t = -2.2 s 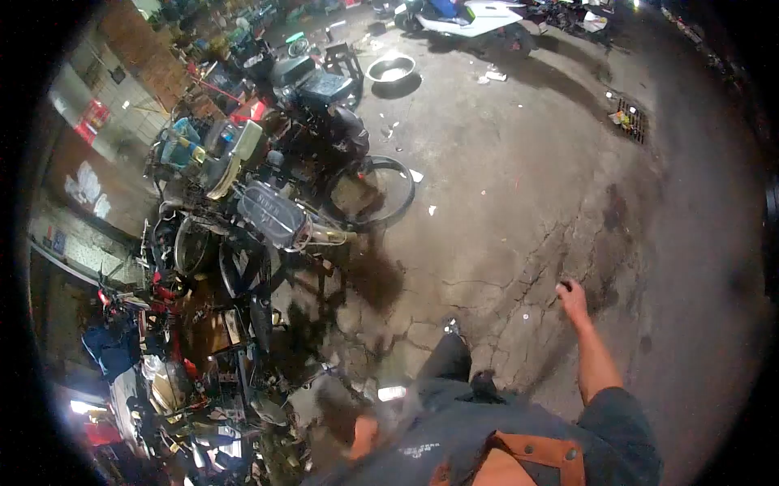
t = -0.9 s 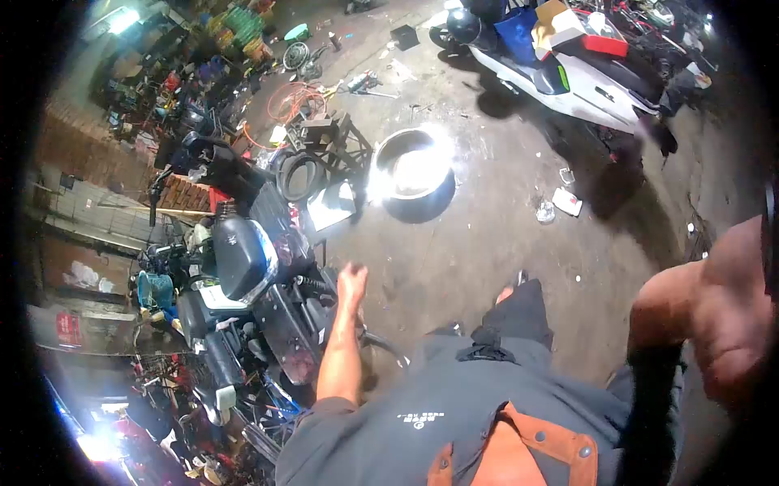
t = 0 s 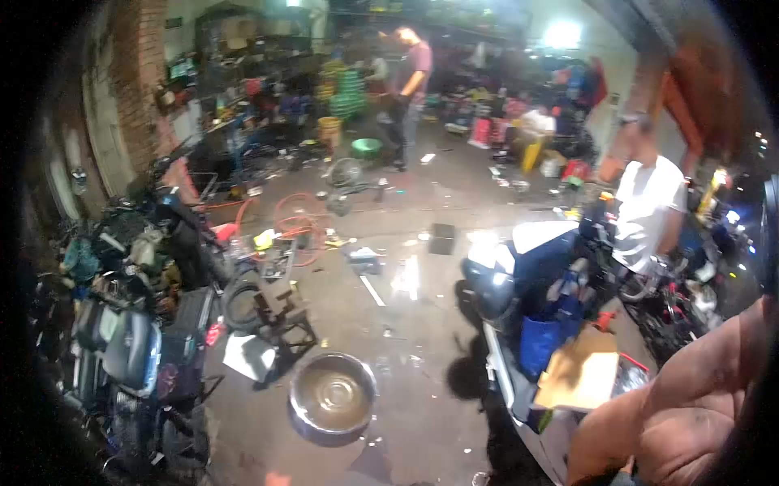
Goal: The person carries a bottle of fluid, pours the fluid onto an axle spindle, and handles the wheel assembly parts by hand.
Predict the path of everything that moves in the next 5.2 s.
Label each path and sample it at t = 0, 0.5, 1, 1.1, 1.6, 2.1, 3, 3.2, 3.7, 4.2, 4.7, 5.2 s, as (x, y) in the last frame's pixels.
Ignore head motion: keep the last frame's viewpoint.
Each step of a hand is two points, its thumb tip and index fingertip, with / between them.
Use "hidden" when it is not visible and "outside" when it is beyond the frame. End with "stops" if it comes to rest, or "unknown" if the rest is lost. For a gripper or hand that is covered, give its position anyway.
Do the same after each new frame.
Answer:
small dark metal brake cam pin: hidden (479, 305) (465, 260) (458, 250) (450, 248) (455, 236) (463, 216) (470, 229) (469, 209) (422, 177) (394, 161) (364, 145)
left hand: (291, 473)/(289, 473) (349, 396)/(342, 393) (372, 364)/(367, 371) (370, 344)/(362, 350) (341, 246)/(338, 250) (459, 112)/(460, 111) (331, 215)/(329, 218) (355, 184)/(349, 187) (336, 215)/(332, 218) (303, 199)/(299, 204) (267, 177)/(266, 181) (196, 134)/(192, 128)
right hand: (660, 387)/(690, 360) (475, 308)/(476, 303) (463, 263)/(462, 262) (456, 252)/(454, 252) (447, 245)/(447, 245) (441, 186)/(442, 189) (462, 214)/(463, 219) (467, 227)/(467, 230) (465, 208)/(465, 210) (418, 176)/(418, 180) (377, 156)/(375, 158) (359, 147)/(360, 149)

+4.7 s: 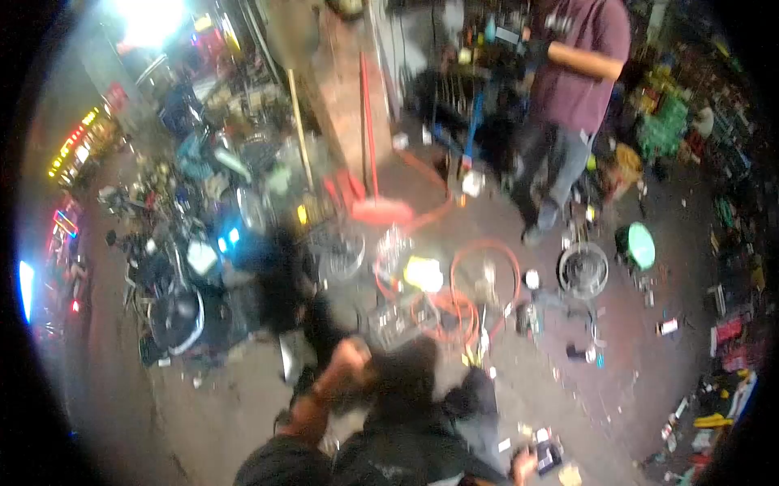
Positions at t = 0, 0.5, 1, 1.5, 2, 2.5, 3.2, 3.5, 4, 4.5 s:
plastic oil bottle with yellow nozzle cap: (347, 7) (347, 7) (347, 7) (347, 7) outside (275, 68) (229, 446) outside outside hidden
small dark metal brake cam pin: (532, 465) (544, 415) (513, 292) (364, 22) outside (280, 40) (190, 384) outside (228, 473) outside
left hand: (366, 349)/(360, 351) (216, 270)/(207, 257) (198, 257)/(182, 251) (183, 278)/(172, 277) (184, 304)/(173, 311) (185, 276)/(181, 280) (255, 465)/(233, 467) outside outside outside
right hand: (525, 448)/(526, 441) (538, 408)/(537, 410) (503, 293)/(508, 289) (358, 32)/(365, 20) outside (258, 0)/outside (218, 463)/(203, 450) outside (232, 479)/(231, 474) outside

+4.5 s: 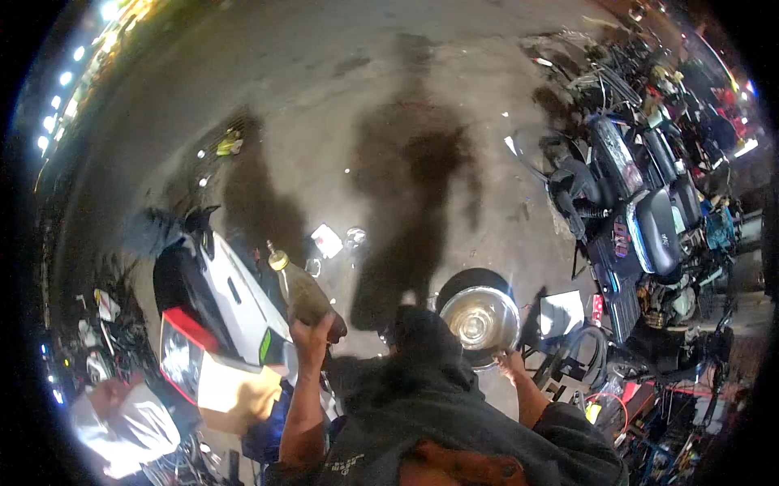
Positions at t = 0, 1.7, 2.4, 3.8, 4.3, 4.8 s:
plastic oil bottle with yellow nozzle cap: (306, 296) outside outside outside outside outside
small dark metal brake cam pin: (500, 356) (548, 40) hidden hidden hidden (640, 19)
left hand: (333, 313)/(311, 299) outside outside outside outside outside
right hand: (497, 356)/(495, 355) (545, 38)/(547, 42) (539, 17)/(539, 21) outside (606, 5)/(606, 7) (639, 18)/(639, 19)

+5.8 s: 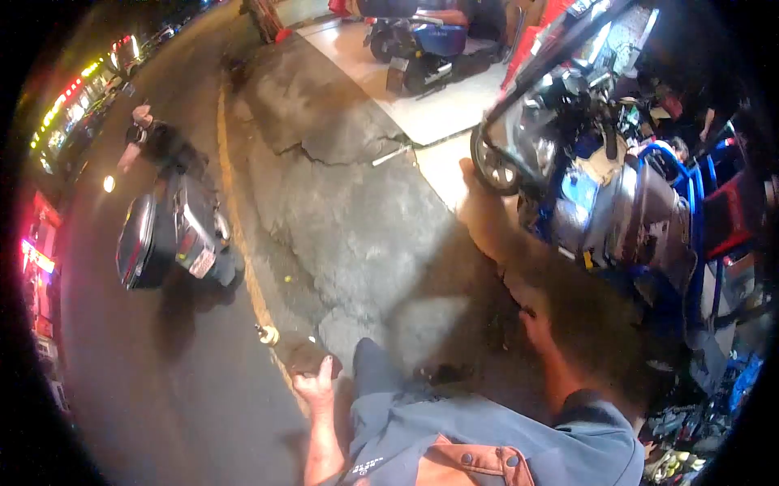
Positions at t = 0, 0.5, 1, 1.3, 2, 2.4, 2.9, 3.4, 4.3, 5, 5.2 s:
plastic oil bottle with yellow nozzle cap: (301, 354) (305, 124) (385, 42) (422, 19) (528, 13) (575, 36) (611, 79) (656, 109) (693, 149) (715, 174) (721, 178)
small dark metal brake cam pin: (527, 312) (440, 206) (460, 101) (485, 77) (496, 80) hidden hidden hidden hidden hidden hidden
left hand: (326, 361)/(304, 353) (318, 130)/(306, 124) (391, 47)/(382, 41) (428, 24)/(423, 18) (524, 16)/(528, 12) (569, 35)/(574, 35) (604, 76)/(609, 78) (650, 104)/(653, 107) (690, 146)/(692, 147) (712, 173)/(714, 171) (719, 178)/(720, 176)
right hand: (520, 320)/(525, 314) (437, 199)/(439, 203) (456, 98)/(460, 103) (481, 74)/(484, 80) (497, 79)/(495, 81) (495, 88)/(492, 89) (566, 84)/(564, 85) (608, 110)/(605, 110) (681, 147)/(680, 149) (699, 200)/(701, 209) (699, 199)/(701, 210)

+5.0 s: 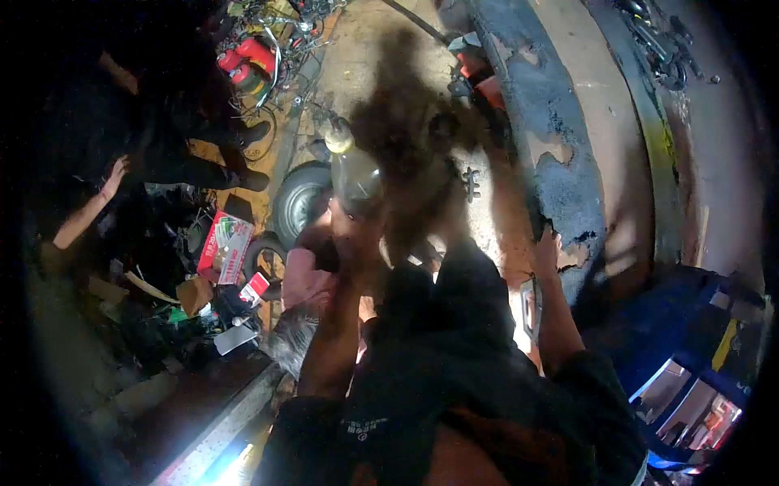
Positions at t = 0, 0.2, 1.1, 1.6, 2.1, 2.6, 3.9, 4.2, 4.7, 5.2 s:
plastic oil bottle with yellow nozzle cap: (354, 177) (330, 123) outside (426, 27) (460, 68) (474, 86) stops
small dark metal brake cam pin: hidden hidden hidden hidden (444, 115) (440, 127) (452, 115) (476, 108) (483, 109) (484, 109)
left hand: (383, 209)/(352, 194) (358, 145)/(328, 135) (377, 9)/outside (408, 24)/(429, 13) (444, 63)/(462, 58) (459, 77)/(472, 74) stops
right hand: (524, 239)/(547, 226) (518, 238)/(549, 223) (541, 168)/(564, 181) (514, 129)/(548, 141) (444, 120)/(453, 124) (436, 125)/(439, 128) (451, 113)/(458, 116) (473, 105)/(486, 114) (479, 105)/(491, 115) (480, 105)/(491, 116)

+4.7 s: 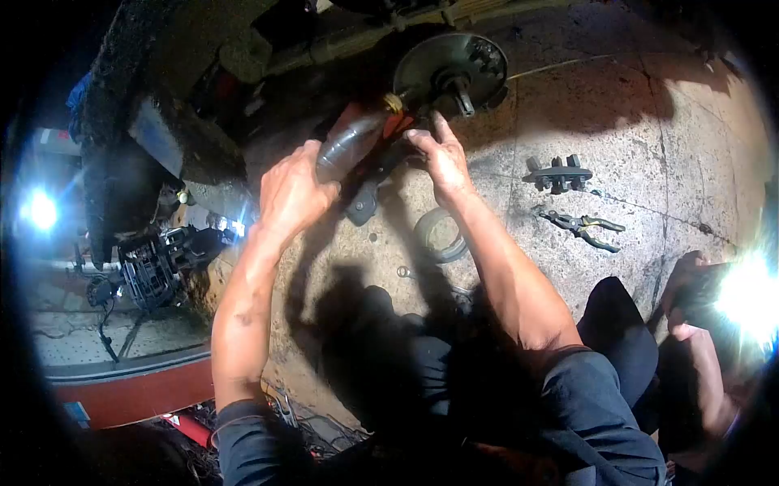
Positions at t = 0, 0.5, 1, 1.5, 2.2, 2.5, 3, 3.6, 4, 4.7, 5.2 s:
plastic oil bottle with yellow nozzle cap: (351, 142) (360, 139) (359, 138) (360, 146) (363, 146) (367, 155) (367, 130) (421, 81) (419, 90) (420, 82) (428, 104)
small dark metal brake cam pin: (421, 129) (424, 124) (424, 123) (422, 126) (423, 126) (424, 126) (441, 168) (467, 174) (490, 168) (476, 197) hidden
left hand: (336, 183)/(320, 158) (336, 180)/(320, 154) (339, 180)/(319, 157) (331, 189)/(319, 158) (336, 192)/(324, 159) (341, 200)/(327, 170) (344, 180)/(329, 136) (375, 125)/(366, 84) (377, 135)/(368, 95) (377, 131)/(369, 88) (393, 148)/(381, 113)
right hand: (412, 134)/(435, 113) (415, 132)/(438, 111) (411, 132)/(439, 111) (411, 135)/(436, 116) (415, 136)/(435, 118) (414, 138)/(435, 119) (444, 151)/(453, 139) (472, 166)/(472, 164) (492, 161)/(491, 161) (480, 190)/(480, 187) (483, 223)/(485, 223)

